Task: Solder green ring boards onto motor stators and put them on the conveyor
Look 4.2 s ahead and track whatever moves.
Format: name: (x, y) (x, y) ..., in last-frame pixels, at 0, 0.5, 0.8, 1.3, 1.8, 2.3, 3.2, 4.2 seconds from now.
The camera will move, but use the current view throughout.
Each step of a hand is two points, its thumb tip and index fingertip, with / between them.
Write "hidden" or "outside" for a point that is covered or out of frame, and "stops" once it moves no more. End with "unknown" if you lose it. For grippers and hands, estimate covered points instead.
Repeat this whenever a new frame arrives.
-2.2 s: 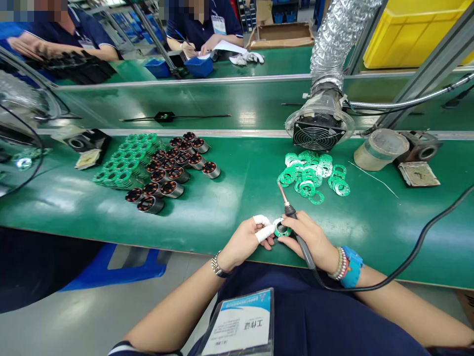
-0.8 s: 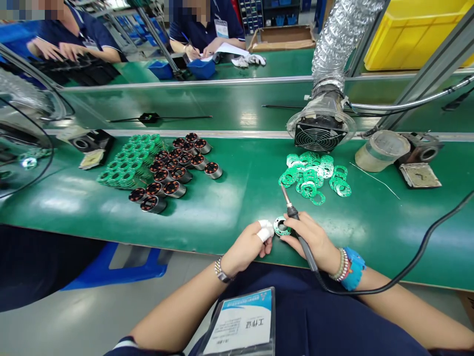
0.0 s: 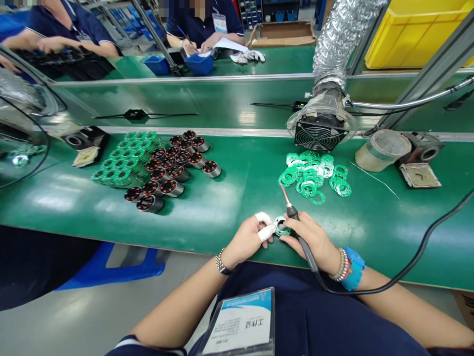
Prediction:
soldering iron: (299, 232) (318, 226) (336, 211) (332, 207) (330, 202) (316, 227) (308, 222) (336, 233)
stator with green ring board: (282, 226) (282, 229) (278, 183) (271, 103) (191, 124) stops
copper-wound motor stator: (212, 169) (212, 169) (212, 169) (212, 169) (212, 169) (216, 176) (270, 233) (268, 220)
green ring board: hidden hidden hidden hidden hidden (302, 223) (289, 228) (293, 224)
left hand: (278, 228)/(273, 232) (285, 244)/(280, 210) (283, 207)/(280, 195) (270, 123)/(259, 114) (225, 166)/(215, 152) (224, 179)/(221, 176) (280, 246)/(274, 223) (268, 232)/(277, 212)
right hand: (285, 237)/(282, 227) (298, 231)/(297, 215) (322, 210)/(318, 196) (322, 203)/(316, 193) (321, 203)/(317, 190) (310, 231)/(299, 218) (293, 224)/(289, 214) (320, 231)/(313, 226)

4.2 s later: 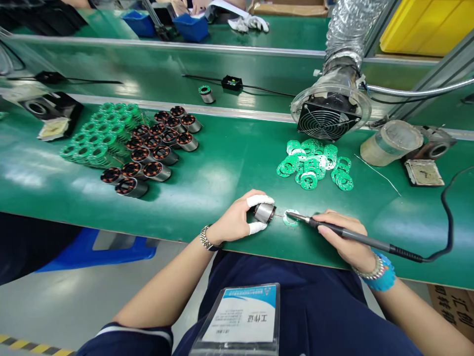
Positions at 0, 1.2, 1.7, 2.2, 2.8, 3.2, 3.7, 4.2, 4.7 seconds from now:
soldering iron: (337, 229) (336, 227) (339, 226) (338, 232) (336, 228) (336, 220) (333, 218) (321, 220) (305, 219)
copper-wound motor stator: (264, 212) (264, 212) (264, 212) (268, 217) (278, 224) stops
green ring board: (291, 219) (291, 219) (291, 219) (300, 215) (307, 222) (309, 220) (304, 220) (294, 228) (283, 217)
left hand: (264, 224)/(274, 204) (264, 223)/(275, 204) (265, 224)/(274, 204) (273, 232)/(274, 209) (280, 240)/(283, 214) (289, 238)/(287, 211) (286, 236)/(278, 204) (286, 237)/(280, 210) (286, 235)/(280, 213)
right hand: (320, 227)/(312, 221) (318, 225)/(311, 221) (322, 223)/(316, 215) (315, 231)/(315, 216) (316, 225)/(314, 215) (314, 221)/(315, 204) (309, 225)/(312, 203) (301, 244)/(297, 215) (285, 226)/(284, 204)

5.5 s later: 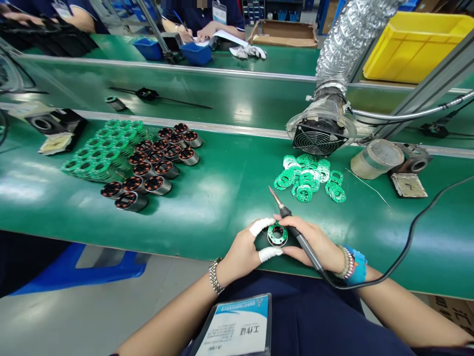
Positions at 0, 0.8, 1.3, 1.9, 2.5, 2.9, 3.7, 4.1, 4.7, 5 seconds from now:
soldering iron: (299, 235) (307, 236) (307, 236) (306, 236) (305, 233) (306, 240) (302, 239) (303, 239) (303, 239) (305, 243)
left hand: (281, 251)/(276, 220) (274, 247)/(276, 223) (281, 251)/(274, 219) (282, 244)/(277, 222) (281, 246)/(276, 227) (280, 247)/(276, 228) (266, 241)/(271, 236) (273, 241)/(272, 237) stops
right hand: (283, 249)/(279, 225) (290, 235)/(287, 216) (294, 236)/(291, 217) (293, 236)/(291, 218) (293, 230)/(289, 217) (300, 237)/(289, 229) (287, 248)/(280, 229) (287, 249)/(280, 229) (286, 249)/(281, 228) (290, 250)/(284, 235)

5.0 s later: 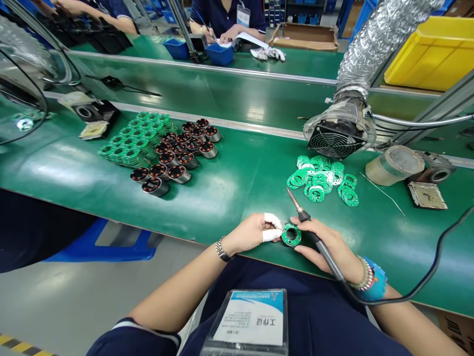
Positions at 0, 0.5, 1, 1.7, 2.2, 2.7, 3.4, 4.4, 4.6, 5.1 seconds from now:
soldering iron: (317, 240) (341, 258) (339, 257) (309, 238) (313, 241) (306, 239) (343, 262) (316, 239) stops
left hand: (285, 238)/(280, 233) (285, 235)/(280, 232) (284, 234)/(280, 231) (286, 234)/(280, 231) (289, 236)/(286, 233) (292, 238)/(285, 236) (287, 236)/(282, 237) (286, 236)/(282, 237) (283, 237)/(282, 237) (290, 249)/(293, 249)
right hand: (301, 246)/(296, 230) (319, 252)/(309, 244) (319, 249)/(308, 243) (297, 244)/(286, 229) (296, 243)/(294, 225) (293, 233)/(285, 228) (324, 258)/(315, 245) (302, 242)/(292, 230) (298, 243)/(291, 228) (298, 244)/(296, 225)

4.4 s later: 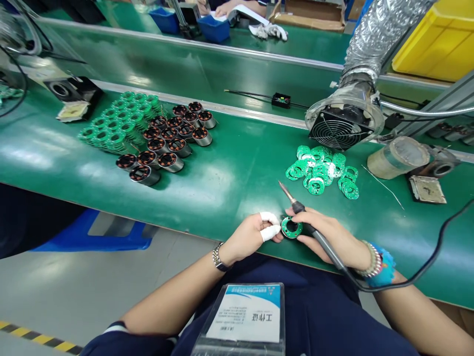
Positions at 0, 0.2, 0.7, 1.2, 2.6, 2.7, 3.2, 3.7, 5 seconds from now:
soldering iron: (315, 232) (314, 232) (316, 232) (312, 235) (351, 267) (364, 265) (429, 192) (437, 201) (317, 231)
left hand: (285, 229)/(280, 230) (281, 230)/(280, 230) (288, 241)/(291, 242) (290, 233)/(288, 233) (287, 231)/(284, 233) (287, 232)/(283, 233) (290, 234)/(283, 235) (290, 232)/(284, 234) (285, 225)/(282, 235)
right hand: (301, 236)/(291, 223) (297, 236)/(290, 220) (297, 237)/(295, 218) (297, 231)/(292, 223) (332, 258)/(319, 251) (340, 257)/(328, 248) (417, 174)/(419, 164) (435, 181)/(436, 170) (299, 233)/(300, 218)

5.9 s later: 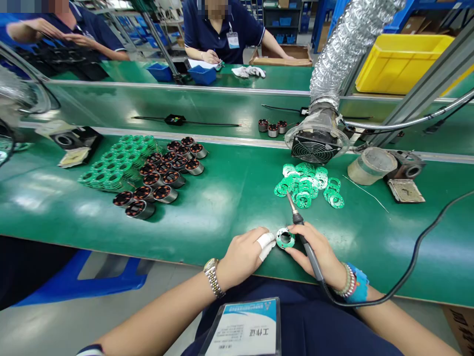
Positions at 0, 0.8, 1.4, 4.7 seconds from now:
left hand: (271, 247)/(275, 241) (272, 242)/(275, 242) (272, 259)/(281, 248) (247, 122)/(243, 114)

